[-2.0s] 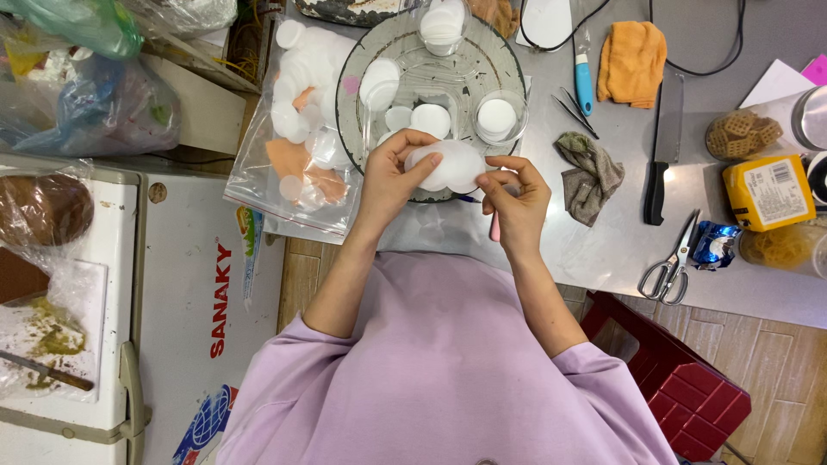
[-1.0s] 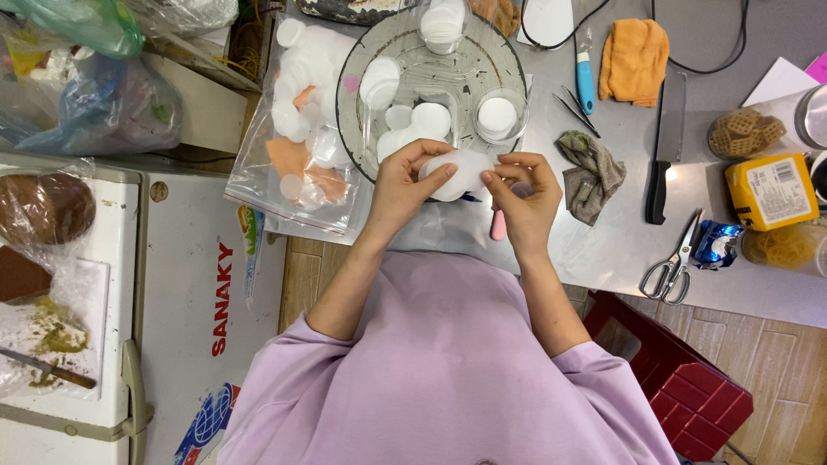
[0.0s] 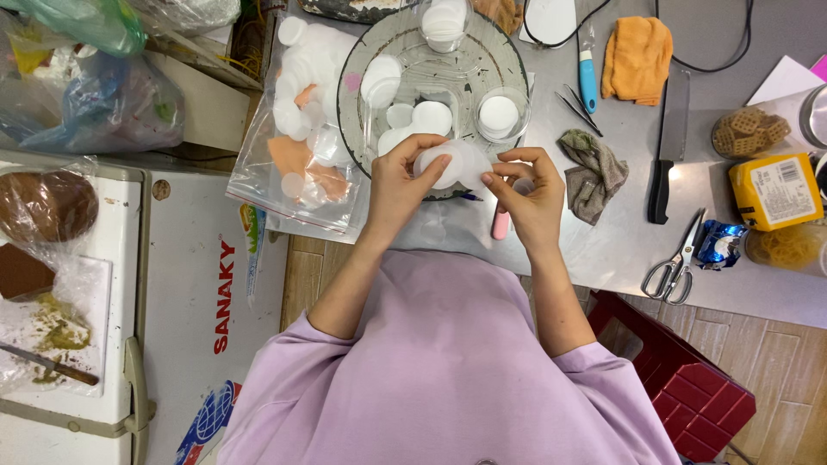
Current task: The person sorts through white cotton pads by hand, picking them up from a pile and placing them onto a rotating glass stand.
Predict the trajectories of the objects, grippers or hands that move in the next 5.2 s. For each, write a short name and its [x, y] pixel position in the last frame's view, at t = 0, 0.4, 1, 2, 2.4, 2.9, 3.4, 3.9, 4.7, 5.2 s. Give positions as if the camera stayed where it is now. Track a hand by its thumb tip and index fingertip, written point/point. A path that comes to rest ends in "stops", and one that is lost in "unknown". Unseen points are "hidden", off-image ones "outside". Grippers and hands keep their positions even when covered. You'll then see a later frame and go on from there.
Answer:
small bunch of white round pads: [454, 164] [455, 164] [452, 165] [473, 172] [468, 177] [468, 172] [474, 173] [466, 185] stops
left hand: [448, 158]/[446, 143] [453, 160]/[450, 145] [443, 156]/[441, 136] [465, 166]/[464, 140] [471, 171]/[467, 160] [460, 157]/[456, 165] [466, 172]/[459, 146] [461, 164]/[445, 161] stops
right hand: [485, 177]/[503, 159] [479, 171]/[500, 156] [487, 169]/[517, 150] [494, 181]/[520, 156] [491, 186]/[508, 160] [496, 179]/[500, 173] [497, 176]/[499, 172] [481, 187]/[485, 183] stops

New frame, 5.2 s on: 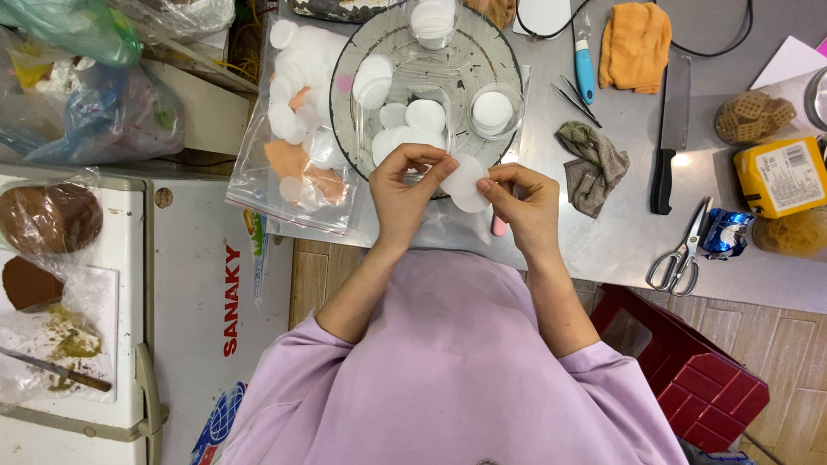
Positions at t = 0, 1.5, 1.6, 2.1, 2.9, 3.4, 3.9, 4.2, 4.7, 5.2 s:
left hand: [450, 162]/[442, 156] [438, 156]/[431, 142] [435, 162]/[431, 147] [457, 167]/[449, 156] [462, 169]/[452, 159] [464, 171]/[459, 149] [428, 174]/[430, 142] [449, 173]/[452, 147] [454, 168]/[457, 144] [458, 174]/[462, 152]
right hand: [481, 183]/[480, 182] [490, 175]/[490, 171] [487, 180]/[488, 179] [483, 188]/[480, 183] [482, 191]/[480, 185] [483, 185]/[480, 184] [492, 180]/[503, 152] [500, 170]/[489, 158] [482, 184]/[477, 174] [489, 181]/[482, 179]

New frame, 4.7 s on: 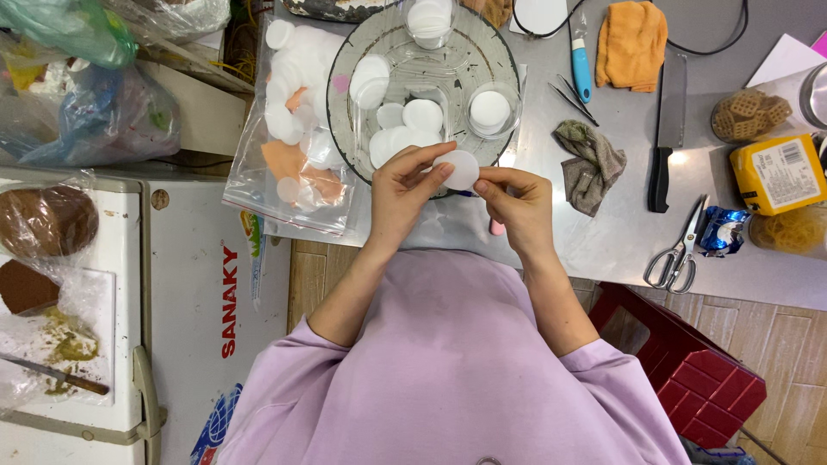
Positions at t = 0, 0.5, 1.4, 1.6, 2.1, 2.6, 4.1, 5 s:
small bunch of white round pads: [457, 169] [462, 176] [459, 177] [459, 175] [475, 170] [499, 200] [499, 224] [498, 118]
left hand: [450, 168]/[453, 144] [454, 174]/[458, 153] [454, 175]/[460, 153] [452, 173]/[458, 151] [479, 183]/[483, 165] [500, 220]/[495, 198] [490, 248]/[497, 224] [490, 132]/[490, 120]
right hand: [478, 184]/[473, 174] [485, 182]/[479, 179] [475, 190]/[473, 183] [474, 185]/[473, 178] [490, 172]/[487, 171] [534, 200]/[494, 176] [522, 233]/[480, 209] [557, 194]/[535, 201]

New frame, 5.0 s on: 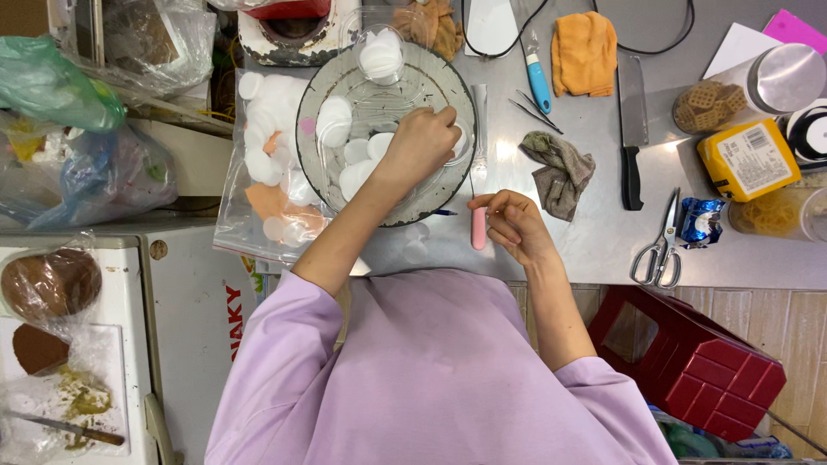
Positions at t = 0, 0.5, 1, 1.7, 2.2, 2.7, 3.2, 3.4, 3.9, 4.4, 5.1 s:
small thin white pad: hidden [507, 201] [475, 205] [440, 254] [470, 242] [464, 216] stops
clear zip bag of pads: [271, 171] [271, 171] [271, 171] [271, 171] [278, 168] [296, 162] [303, 162] [305, 163] [299, 167] [292, 181] [305, 180]
thick handful of white round pads: hidden hidden hidden hidden hidden hidden hidden hidden [319, 182] [293, 225] [271, 286]
left hand: [447, 153]/[445, 143] [447, 140]/[442, 137] [463, 222]/[466, 217] [372, 277]/[375, 261] [297, 256]/[289, 228] [334, 169]/[316, 165] [349, 138]/[343, 139] [347, 148]/[333, 144] [321, 186]/[301, 173] [292, 236]/[271, 221] [272, 297]/[253, 279]
right hand: [514, 207]/[496, 215] [515, 184]/[506, 163] [475, 209]/[491, 160] [432, 259]/[433, 254] [449, 239]/[458, 235] [367, 198]/[370, 202] [346, 210]/[348, 215] [347, 213]/[349, 218] [340, 207]/[343, 212] [336, 234]/[347, 241] [274, 234]/[264, 257]

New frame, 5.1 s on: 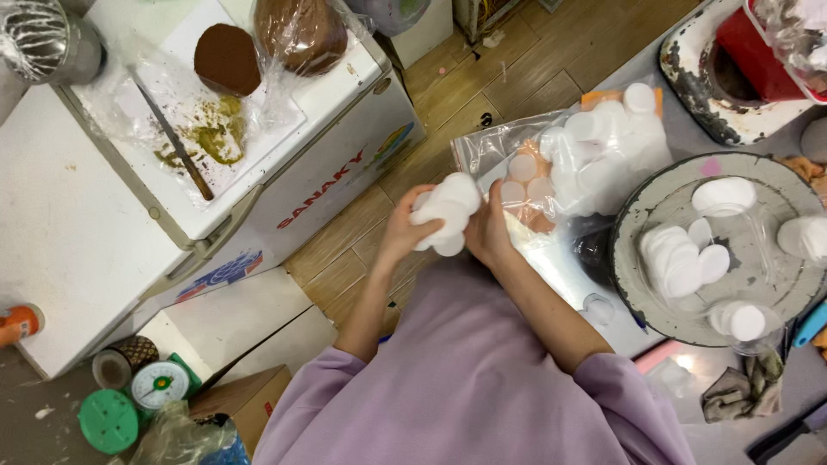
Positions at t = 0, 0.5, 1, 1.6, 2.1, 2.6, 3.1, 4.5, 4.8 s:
thick handful of white round pads: [446, 212] [573, 245] [671, 304] [725, 342] [706, 315] [676, 281] [669, 278] [653, 298] [653, 302]
left hand: [441, 223]/[432, 189] [564, 247]/[570, 196] [672, 317]/[701, 276] [745, 329]/[751, 318] [741, 306]/[755, 284] [704, 288]/[702, 278] [693, 274]/[689, 264] [697, 256]/[700, 238] [695, 255]/[695, 242]
right hand: [502, 181]/[455, 179] [631, 240]/[620, 204] [716, 312]/[699, 276] [752, 335]/[757, 308] [733, 322]/[721, 286] [716, 294]/[698, 254] [718, 287]/[694, 250] [686, 276]/[673, 274] [680, 276]/[665, 276]

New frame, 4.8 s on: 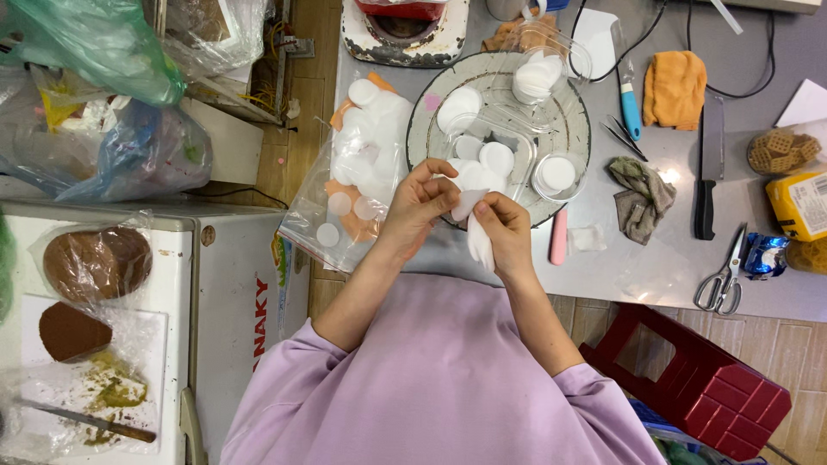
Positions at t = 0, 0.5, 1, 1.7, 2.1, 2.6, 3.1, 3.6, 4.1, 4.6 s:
thick handful of white round pads: [481, 239] [470, 249] [478, 242] [487, 221] [497, 202] [502, 202] [500, 208] [478, 221] [475, 222] [479, 217]
single white round pad: [468, 203] [448, 225] [425, 117] [454, 107] [465, 119] stops
left hand: [456, 193]/[456, 177] [456, 205]/[452, 195] [415, 117]/[414, 114] [446, 113]/[440, 107] [495, 210]/[483, 176] [482, 200]/[476, 182] [451, 199]/[462, 188] [468, 225]/[472, 213] [468, 212]/[461, 204] [464, 179]/[459, 175]
right hand: [481, 204]/[473, 212] [461, 218]/[452, 225] [475, 206]/[452, 204] [511, 185]/[482, 197] [542, 190]/[513, 174] [507, 219]/[519, 165] [488, 222]/[520, 168] [463, 238]/[491, 174] [462, 239]/[487, 173] [477, 232]/[486, 197]

